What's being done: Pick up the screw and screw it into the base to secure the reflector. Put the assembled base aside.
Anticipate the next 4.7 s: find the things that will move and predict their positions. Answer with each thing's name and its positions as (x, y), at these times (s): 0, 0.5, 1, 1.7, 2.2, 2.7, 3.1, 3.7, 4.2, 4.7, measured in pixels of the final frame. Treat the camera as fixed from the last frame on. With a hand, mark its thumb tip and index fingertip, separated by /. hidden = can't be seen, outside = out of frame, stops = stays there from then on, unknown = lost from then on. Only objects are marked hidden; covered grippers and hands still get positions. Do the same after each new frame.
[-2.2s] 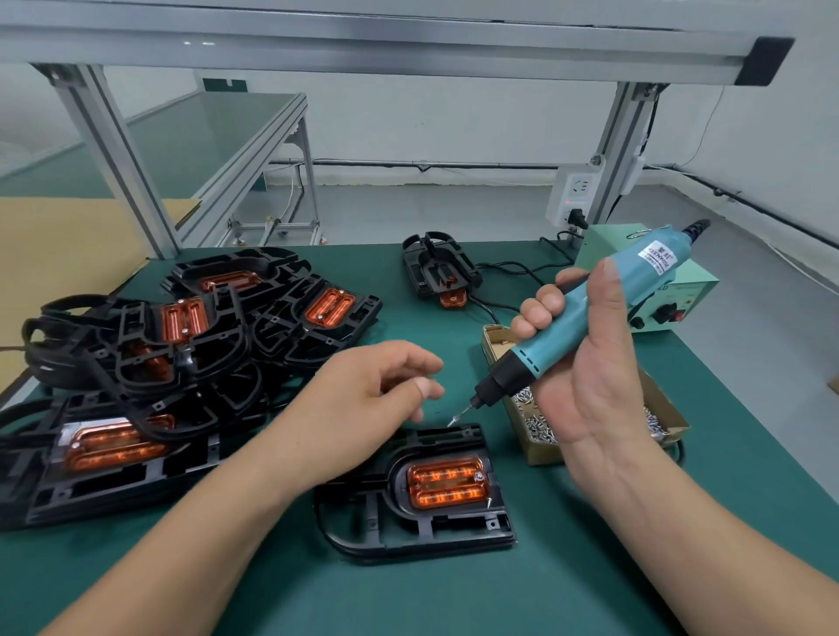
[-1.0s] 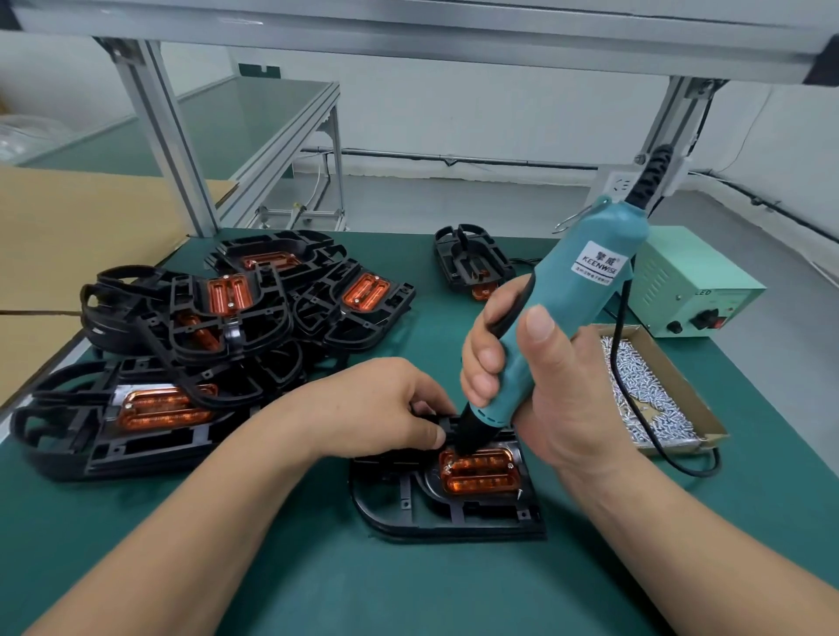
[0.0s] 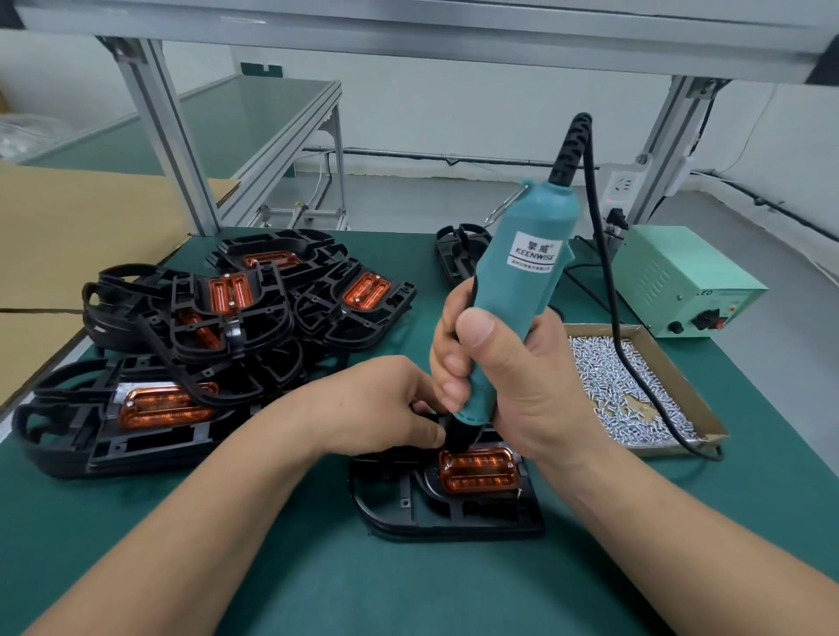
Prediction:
teal electric screwdriver: (514, 295) (511, 301) (609, 279) (640, 307) (663, 304) (667, 303) (706, 300) (704, 303) (691, 303) (690, 303)
black plastic base with fitted orange reflector: (447, 481) (447, 481) (447, 481) (458, 485) (455, 478) (460, 477) (460, 481) (458, 476) (443, 415) (423, 380)
left hand: (444, 435)/(424, 428) (438, 435)/(416, 429) (443, 436)/(459, 424) (548, 466)/(551, 457) (552, 468)/(542, 462) (547, 448)/(539, 460) (563, 398)/(565, 409) (538, 516)/(532, 397) (497, 453)/(477, 390) (473, 398)/(451, 370)
right hand: (450, 310)/(450, 332) (441, 323)/(456, 338) (608, 242)/(556, 257) (648, 260)/(622, 282) (671, 257)/(647, 276) (677, 254)/(651, 274) (724, 255)/(698, 273) (717, 257)/(692, 277) (706, 257)/(685, 276) (702, 259)/(681, 277)

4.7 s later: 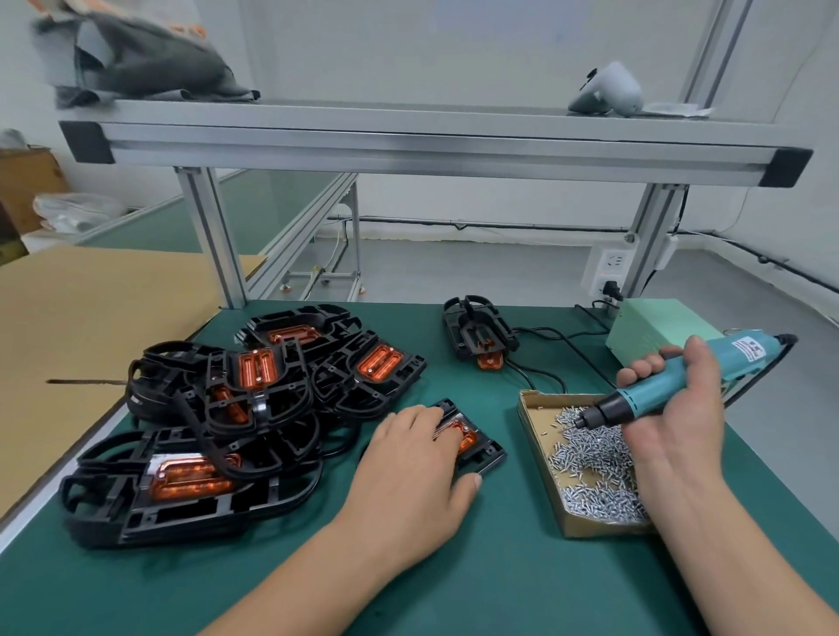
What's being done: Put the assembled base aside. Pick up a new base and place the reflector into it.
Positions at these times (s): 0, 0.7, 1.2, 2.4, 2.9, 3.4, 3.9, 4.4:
black plastic base with fitted orange reflector: (430, 452) (419, 418) (417, 412) (447, 414) stops
black plastic base: (478, 328) (478, 328) (478, 328) (484, 325) (482, 324) (498, 299) (499, 418) (447, 555)
left hand: (477, 472)/(456, 442) (400, 500)/(432, 484) (419, 457)/(443, 446) (445, 337)/(466, 333) (440, 336)/(457, 338) (470, 320)/(493, 314) (543, 442)/(547, 430) outside

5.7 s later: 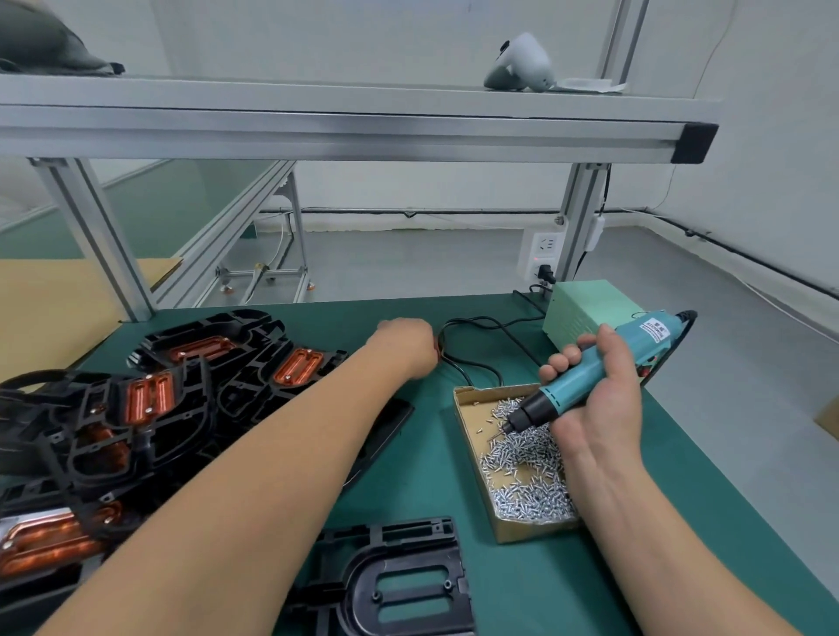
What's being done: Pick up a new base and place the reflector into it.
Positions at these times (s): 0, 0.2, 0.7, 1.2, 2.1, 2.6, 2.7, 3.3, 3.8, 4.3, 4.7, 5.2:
teal electric screwdriver: (595, 368) (593, 369) (589, 370) (588, 371) (577, 369) stops
orange reflector: (437, 348) (439, 356) (446, 382) (456, 419) (444, 535) (425, 538) (421, 537) (391, 507) (420, 488) (419, 505) (409, 577) (418, 590)
left hand: (423, 349)/(416, 355) (409, 346)/(412, 355) (401, 354)/(405, 358) (440, 423)/(457, 418) (422, 558)/(444, 501) (407, 567)/(446, 468) (404, 561)/(443, 478) (385, 492)/(403, 433) (408, 518)/(416, 453) (417, 539)/(418, 472) (419, 602)/(409, 557) (427, 606)/(435, 558)
right hand: (593, 326)/(580, 343) (591, 327)/(580, 344) (587, 326)/(575, 342) (587, 326)/(574, 342) (571, 328)/(560, 345) stops

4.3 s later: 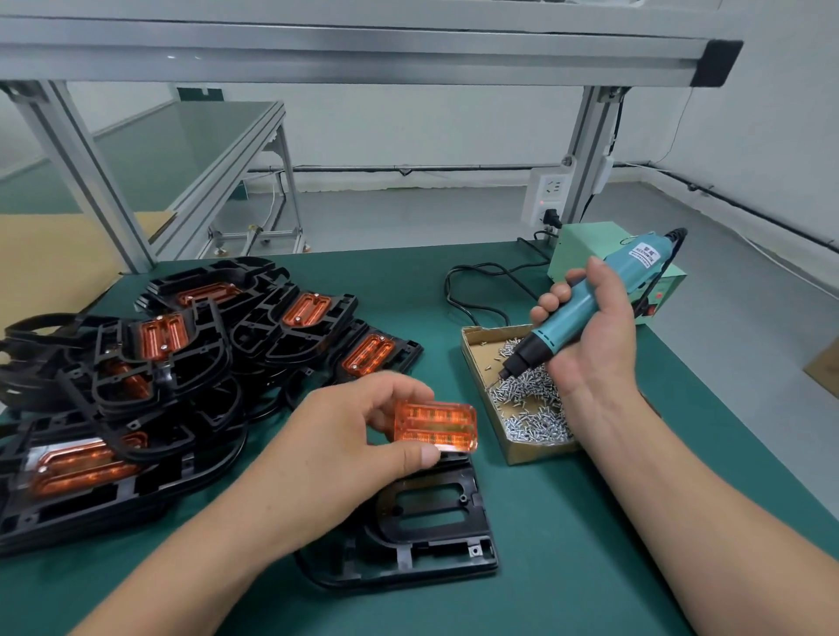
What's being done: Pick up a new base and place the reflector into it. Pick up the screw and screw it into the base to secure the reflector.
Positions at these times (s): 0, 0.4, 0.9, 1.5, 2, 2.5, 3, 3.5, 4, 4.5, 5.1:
teal electric screwdriver: (587, 306) (589, 303) (589, 304) (596, 301) (655, 293) (655, 296) (657, 295) (651, 295) (598, 300) (596, 305) (583, 311)
orange reflector: (435, 426) (427, 491) (436, 503) (433, 506) stops
left hand: (435, 455)/(434, 396) (439, 508)/(427, 474) (446, 513)/(451, 474) (443, 507)/(432, 492) (554, 401)/(551, 396) (576, 413)/(579, 412) (562, 408)/(561, 403) (514, 364)/(524, 372) (441, 400)/(456, 400) (452, 434)/(458, 413) (459, 439)/(460, 413)
right hand: (581, 262)/(570, 280) (582, 261)/(569, 280) (580, 262)/(568, 279) (589, 259)/(577, 278) (655, 252)/(642, 270) (654, 255)/(642, 271) (654, 254)/(643, 271) (646, 253)/(636, 268) (597, 251)/(583, 268) (608, 249)/(585, 267) (584, 257)/(563, 273)

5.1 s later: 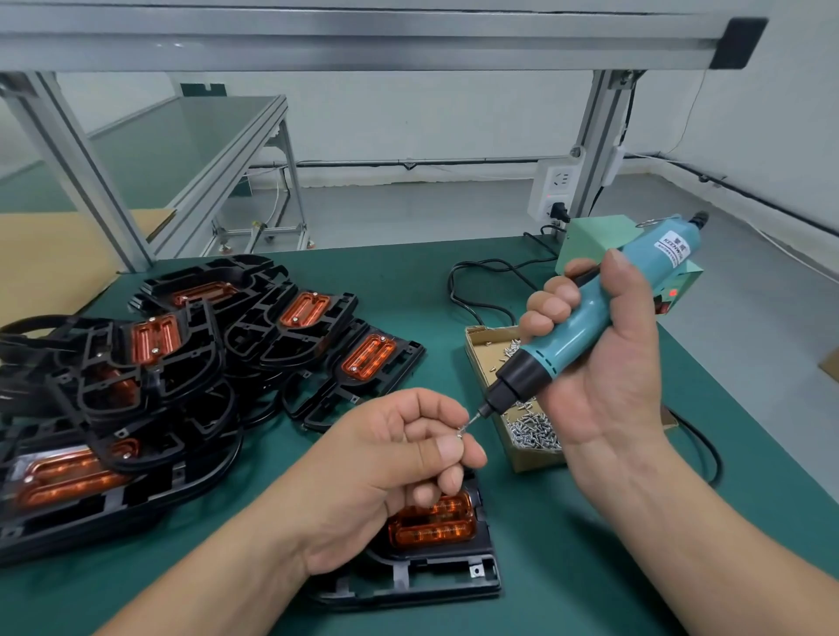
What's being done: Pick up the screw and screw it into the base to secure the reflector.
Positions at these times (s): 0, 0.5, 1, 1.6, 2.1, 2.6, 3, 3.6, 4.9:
teal electric screwdriver: (594, 312) (581, 313) (590, 313) (547, 324) (529, 334) (530, 340) (521, 345) (579, 314) (562, 330)
small silver screw: (460, 433) (465, 441) (461, 435) (473, 491) (469, 507) (465, 512) stops
left hand: (461, 449)/(463, 420) (456, 452)/(455, 425) (432, 427)/(453, 408) (455, 487)/(429, 426) (454, 488)/(426, 433) (450, 488)/(416, 446) (452, 489)/(415, 452) (374, 403)/(410, 380) (423, 428)/(440, 433)
right hand: (595, 254)/(572, 272) (580, 257)/(556, 276) (593, 256)/(571, 276) (518, 285)/(508, 304) (492, 313)/(483, 329) (462, 371)/(459, 380) (449, 372)/(464, 387) (565, 271)/(548, 289) (546, 281)/(533, 295)

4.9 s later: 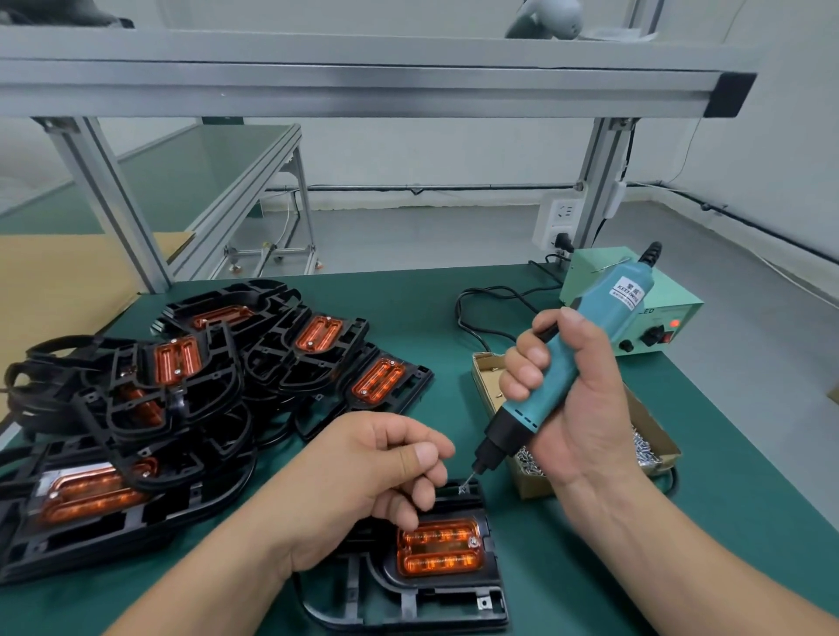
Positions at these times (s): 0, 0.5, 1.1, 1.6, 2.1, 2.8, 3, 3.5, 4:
teal electric screwdriver: (568, 361) (583, 352) (594, 347) (598, 347) (599, 336) (586, 342) (584, 346) (522, 373) (497, 382)
small silver screw: (464, 488) (463, 473) (456, 464) (458, 464) (442, 437) (451, 452) (445, 459) (410, 529) (394, 552)
left hand: (433, 453)/(449, 459) (441, 461)/(449, 462) (453, 473)/(462, 456) (460, 474)/(464, 458) (443, 450)/(442, 430) (444, 458)/(446, 441) (410, 439)/(422, 424) (397, 483)/(403, 468) (399, 517)/(409, 464)
right hand: (551, 314)/(540, 326) (587, 296)/(562, 316) (605, 290)/(575, 311) (602, 291)/(573, 312) (617, 290)/(573, 302) (594, 290)/(564, 309) (596, 292)/(564, 312) (500, 334)/(482, 352) (466, 361)/(450, 368)

